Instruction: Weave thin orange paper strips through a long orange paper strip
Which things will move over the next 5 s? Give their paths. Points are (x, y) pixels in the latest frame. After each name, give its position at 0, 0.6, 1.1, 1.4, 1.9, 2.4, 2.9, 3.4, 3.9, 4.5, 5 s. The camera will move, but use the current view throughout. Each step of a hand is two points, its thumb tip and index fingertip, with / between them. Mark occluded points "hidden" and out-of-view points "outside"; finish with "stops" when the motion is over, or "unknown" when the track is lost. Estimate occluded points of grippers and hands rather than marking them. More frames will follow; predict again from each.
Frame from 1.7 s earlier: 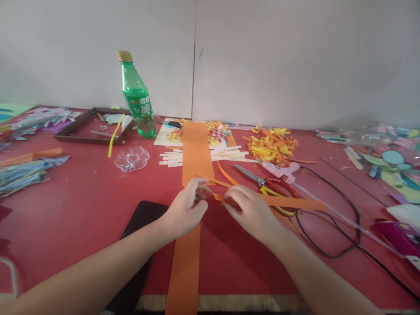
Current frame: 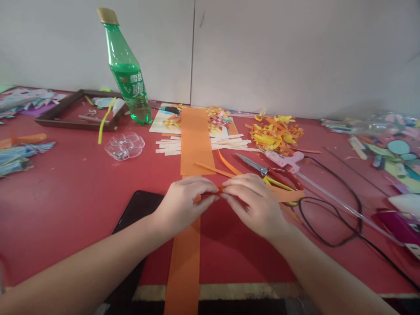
narrow orange paper strip: (281, 195) (263, 182) (269, 185) (273, 190) (273, 190) (273, 198) (268, 194) (265, 183) (267, 183) (269, 177) (265, 188)
left hand: (215, 195)/(218, 193) (217, 192)/(214, 184) (223, 198)/(214, 185) (223, 190)/(210, 179) (223, 192)/(213, 180) (225, 197)/(218, 186) (225, 196)/(217, 187) (217, 189)/(201, 181) (221, 190)/(218, 190) (219, 190)/(215, 189) (224, 194)/(222, 199)
right hand: (226, 193)/(223, 195) (221, 205)/(220, 206) (228, 192)/(229, 198) (229, 189)/(230, 195) (230, 189)/(233, 199) (226, 193)/(230, 204) (226, 193)/(229, 201) (233, 183)/(236, 194) (229, 189)/(230, 195) (232, 186)/(235, 193) (224, 192)/(227, 199)

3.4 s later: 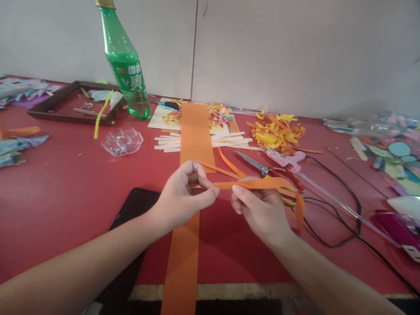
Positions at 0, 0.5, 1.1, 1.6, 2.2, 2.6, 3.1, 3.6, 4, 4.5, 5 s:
narrow orange paper strip: (268, 183) (269, 184) (272, 177) (268, 188) (266, 183) (264, 182) (271, 175) (264, 184) (266, 182) (270, 176) (265, 181)
left hand: (217, 188)/(201, 180) (222, 190)/(219, 189) (219, 189)/(216, 188) (224, 194)/(223, 199) (221, 195)/(220, 200) (218, 195)/(215, 200) (214, 178)/(211, 177) (223, 193)/(222, 196) (223, 193)/(224, 196) (222, 196)/(222, 198) (225, 200)/(224, 204)
right hand: (234, 182)/(237, 194) (229, 189)/(230, 194) (233, 185)/(236, 192) (224, 192)/(227, 198) (224, 191)/(227, 197) (227, 189)/(229, 199) (240, 179)/(245, 188) (226, 194)/(229, 198) (226, 192)/(228, 196) (229, 190)/(231, 195) (226, 195)/(229, 199)

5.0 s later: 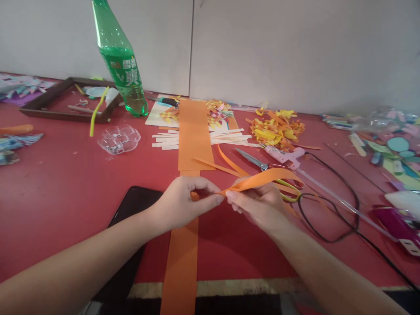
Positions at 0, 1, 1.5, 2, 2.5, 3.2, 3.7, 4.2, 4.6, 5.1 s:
narrow orange paper strip: (264, 178) (268, 172) (269, 166) (270, 166) (266, 164) (255, 163) (248, 173) (243, 175) (241, 178) (241, 179)
left hand: (224, 197)/(223, 201) (221, 195)/(221, 201) (222, 195)/(219, 202) (223, 196)/(221, 202) (223, 194)/(218, 201) (226, 195)/(221, 203) (223, 199)/(219, 208) (225, 198)/(218, 209) (224, 200)/(221, 211) (224, 199)/(215, 211)

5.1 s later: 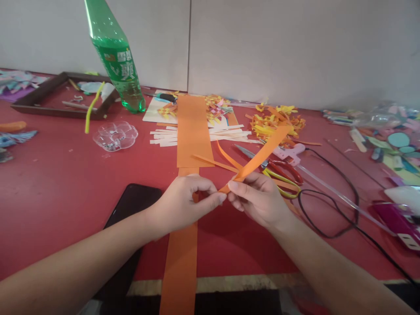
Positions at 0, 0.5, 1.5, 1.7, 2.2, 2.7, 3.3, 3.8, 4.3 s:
narrow orange paper strip: (241, 175) (231, 175) (233, 178) (232, 179) (229, 184) (225, 191) (224, 192) (221, 193) (200, 227)
left hand: (224, 196)/(214, 208) (221, 193)/(213, 207) (223, 194)/(216, 211) (224, 195)/(218, 212) (224, 197)/(222, 212) (227, 200)/(223, 214) (225, 199)/(223, 215) (224, 201)/(223, 214) (228, 203)/(227, 217)
right hand: (229, 182)/(230, 189) (225, 190)/(226, 192) (226, 183)/(230, 191) (228, 182)/(233, 190) (228, 183)/(235, 192) (232, 179)/(242, 186) (228, 183)/(230, 188) (224, 191)/(228, 197) (229, 182)/(239, 189)

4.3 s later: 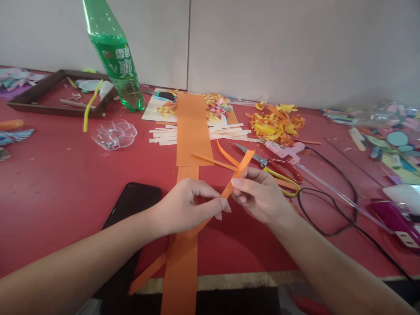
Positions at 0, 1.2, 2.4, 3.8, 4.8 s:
narrow orange paper strip: (200, 226) (200, 230) (204, 234) (194, 238) (242, 236)
left hand: (228, 201)/(227, 215) (228, 198)/(218, 214) (224, 197)/(219, 212) (221, 190)/(218, 203) (223, 184)/(214, 178)
right hand: (229, 180)/(239, 188) (230, 182)/(239, 188) (227, 184)/(239, 191) (240, 166)/(244, 172) (221, 180)/(219, 179)

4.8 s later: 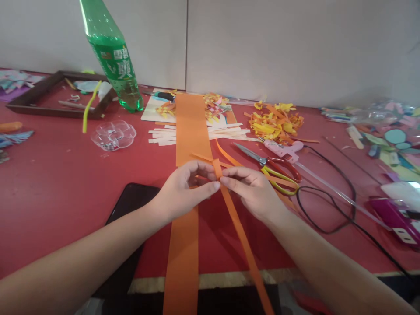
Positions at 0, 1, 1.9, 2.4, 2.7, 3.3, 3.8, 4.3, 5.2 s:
narrow orange paper strip: (241, 234) (252, 243) (251, 236) (243, 219) (237, 211) (214, 182) (218, 190) (199, 167) (235, 206)
left hand: (222, 184)/(213, 177) (221, 195)/(219, 196) (212, 173)/(206, 181) (189, 155)/(187, 162) (222, 183)/(209, 179) (206, 159)/(194, 167) (224, 190)/(215, 191) (200, 153)/(194, 162) (231, 199)/(217, 193)
right hand: (220, 179)/(218, 178) (221, 189)/(223, 192) (223, 192)/(224, 192) (224, 193)/(223, 193) (222, 188)/(225, 190) (222, 189)/(225, 191) (222, 189)/(224, 191) (222, 189)/(225, 190) (225, 181)/(230, 192)

